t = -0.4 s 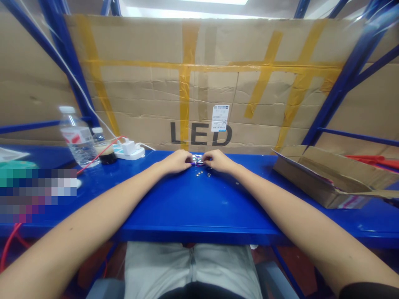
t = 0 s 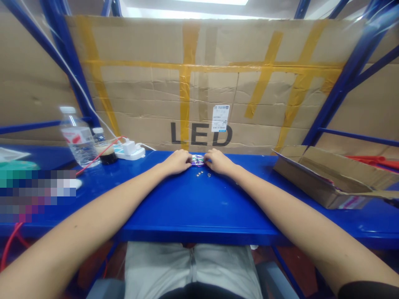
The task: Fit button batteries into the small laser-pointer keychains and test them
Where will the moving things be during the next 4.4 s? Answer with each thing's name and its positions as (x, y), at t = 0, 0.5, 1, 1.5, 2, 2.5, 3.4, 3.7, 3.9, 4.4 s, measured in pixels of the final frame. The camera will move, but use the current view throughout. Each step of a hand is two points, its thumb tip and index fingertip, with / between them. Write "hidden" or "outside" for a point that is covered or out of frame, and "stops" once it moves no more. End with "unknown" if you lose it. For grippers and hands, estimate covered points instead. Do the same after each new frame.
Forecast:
purple laser-pointer keychain: (197, 164) (193, 165) (193, 165) (192, 166) (197, 154) (198, 151) (196, 153) stops
left hand: (190, 164)/(191, 165) (167, 166)/(159, 164) (174, 161)/(175, 161) (184, 167)/(186, 167) (195, 155)/(193, 153) (176, 127)/(193, 139) stops
right hand: (208, 161)/(205, 163) (214, 156)/(213, 159) (202, 162)/(199, 165) (197, 166)/(196, 168) (199, 156)/(197, 156) (199, 154)/(194, 151) (194, 155)/(196, 155) stops

